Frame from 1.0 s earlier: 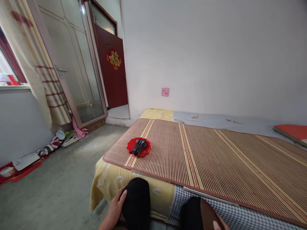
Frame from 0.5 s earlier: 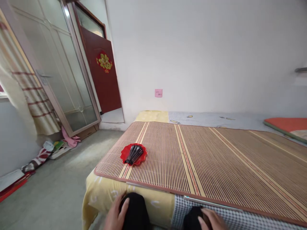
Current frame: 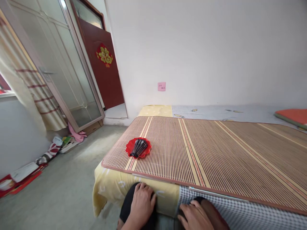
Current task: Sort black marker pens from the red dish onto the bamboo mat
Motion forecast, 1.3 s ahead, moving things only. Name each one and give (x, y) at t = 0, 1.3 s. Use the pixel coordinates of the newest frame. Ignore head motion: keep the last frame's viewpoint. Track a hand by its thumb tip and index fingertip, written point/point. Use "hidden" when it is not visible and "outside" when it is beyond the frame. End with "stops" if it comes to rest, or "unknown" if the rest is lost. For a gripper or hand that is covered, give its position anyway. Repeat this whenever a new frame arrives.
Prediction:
right hand: (185, 214)/(180, 210) (175, 205)/(173, 194)

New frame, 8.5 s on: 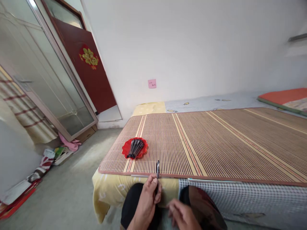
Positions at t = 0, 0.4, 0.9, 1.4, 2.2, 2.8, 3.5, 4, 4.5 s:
black pen barrel: (157, 183) (172, 194) (166, 192) (170, 194) (170, 196) (168, 202) (170, 206) (170, 205) (169, 208)
black pen cap: (158, 167) (174, 182) (196, 174) (181, 182) (182, 186) (181, 186) (182, 186) (182, 186) (180, 189)
left hand: (159, 177)/(159, 179) (173, 194)/(175, 194) (167, 193)/(171, 187) (171, 196)/(172, 190) (171, 197)/(167, 201) (167, 192)/(171, 203) (170, 196)/(178, 208) (172, 199)/(175, 204) (172, 198)/(172, 206)

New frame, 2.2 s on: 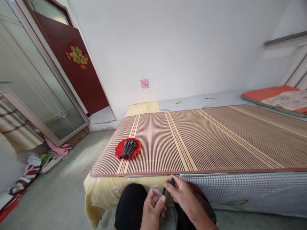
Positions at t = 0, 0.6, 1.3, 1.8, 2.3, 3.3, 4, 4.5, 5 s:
black pen barrel: (163, 194) (161, 200) (163, 204) (162, 203) (161, 206) (162, 201) (163, 191) (162, 190) (164, 191)
black pen cap: (174, 183) (172, 183) (174, 183) (173, 183) (172, 186) (172, 184) (173, 178) (172, 180) (178, 175)
left hand: (164, 194)/(160, 200) (160, 191)/(164, 201) (162, 194)/(171, 205) (164, 196)/(168, 201) (164, 196)/(165, 204) (163, 192)/(168, 201) (165, 189)/(168, 184) (162, 187)/(159, 175) (167, 192)/(167, 182)
right hand: (163, 181)/(166, 186) (162, 181)/(165, 187) (164, 182)/(162, 188) (161, 183)/(164, 188) (161, 186)/(164, 189) (163, 184)/(162, 188) (163, 181)/(162, 184) (159, 179)/(164, 184) (166, 172)/(166, 176)

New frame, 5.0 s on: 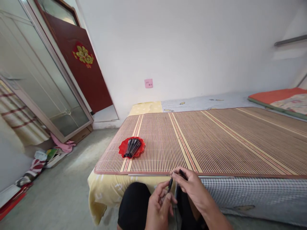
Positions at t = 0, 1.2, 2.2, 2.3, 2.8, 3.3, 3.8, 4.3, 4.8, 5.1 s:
black pen barrel: (169, 190) (163, 190) (160, 189) (159, 188) (158, 187) (154, 187) (152, 155) (151, 147) (152, 150) (152, 150)
black pen cap: (183, 175) (191, 170) (184, 174) (185, 173) (177, 182) (177, 176) (179, 177) (177, 181) stops
thin pen refill with silver tip: hidden (175, 181) (171, 183) (171, 182) (167, 184) (168, 181) (171, 182) (169, 187) stops
left hand: (171, 192)/(171, 182) (171, 188)/(168, 190) (168, 187)/(165, 187) (168, 187)/(165, 187) (165, 187)/(163, 186) (155, 181)/(160, 183) (152, 154)/(154, 156) (151, 147)/(151, 145) (147, 149)/(147, 146) (136, 152)/(137, 153)
right hand: (171, 172)/(171, 176) (179, 166)/(179, 166) (173, 171)/(171, 170) (176, 169)/(172, 169) (167, 177)/(167, 178) (167, 172)/(169, 177) (170, 173)/(171, 178) (169, 178)/(170, 184) stops

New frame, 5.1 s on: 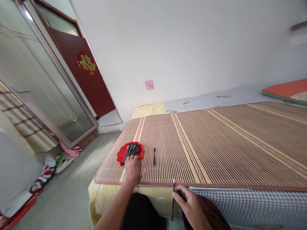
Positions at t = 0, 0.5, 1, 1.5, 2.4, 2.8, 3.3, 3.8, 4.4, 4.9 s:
black pen barrel: (154, 157) (153, 154) (148, 155) (154, 158) (150, 152) (146, 153) stops
black pen cap: (181, 195) (181, 194) (181, 193) (182, 193) (182, 193) (182, 193) (177, 189) (166, 178) (155, 151) (155, 150)
thin pen refill with silver tip: (173, 201) (173, 200) (174, 200) (173, 198) (174, 199) (174, 198) (169, 194) (160, 185) (153, 160) (150, 158)
left hand: (137, 159)/(138, 160) (151, 157)/(151, 156) (148, 158)/(149, 157) (171, 188)/(173, 185) (150, 159)/(152, 157) (147, 160)/(149, 157) (168, 184)/(168, 179) (159, 170)/(161, 172) (148, 170)/(146, 161) (148, 170)/(147, 162)
right hand: (172, 191)/(174, 197) (173, 190)/(174, 196) (173, 190)/(175, 196) (173, 188)/(173, 192) (173, 189)/(175, 194) (173, 188)/(175, 194) (168, 185)/(170, 190) (157, 176)/(160, 180) (152, 154)/(154, 156) (152, 150)/(153, 155)

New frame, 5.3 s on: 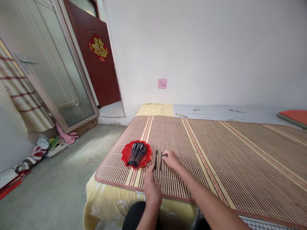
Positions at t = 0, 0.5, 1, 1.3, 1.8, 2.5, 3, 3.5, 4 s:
black pen cap: (165, 155) (162, 156) (169, 166) (165, 183) (158, 144) stops
left hand: (152, 174)/(154, 165) (155, 176)/(157, 167) (163, 177)/(163, 173) (168, 184)/(166, 181) (158, 148)/(157, 144) (157, 143)/(155, 141) (158, 143)/(155, 141) (158, 143)/(155, 141) (157, 137)/(156, 136)
right hand: (164, 157)/(162, 157) (160, 159)/(160, 157) (167, 157)/(162, 157) (165, 173)/(162, 172) (182, 168)/(176, 166) (175, 169)/(170, 171) (174, 170)/(170, 173) stops

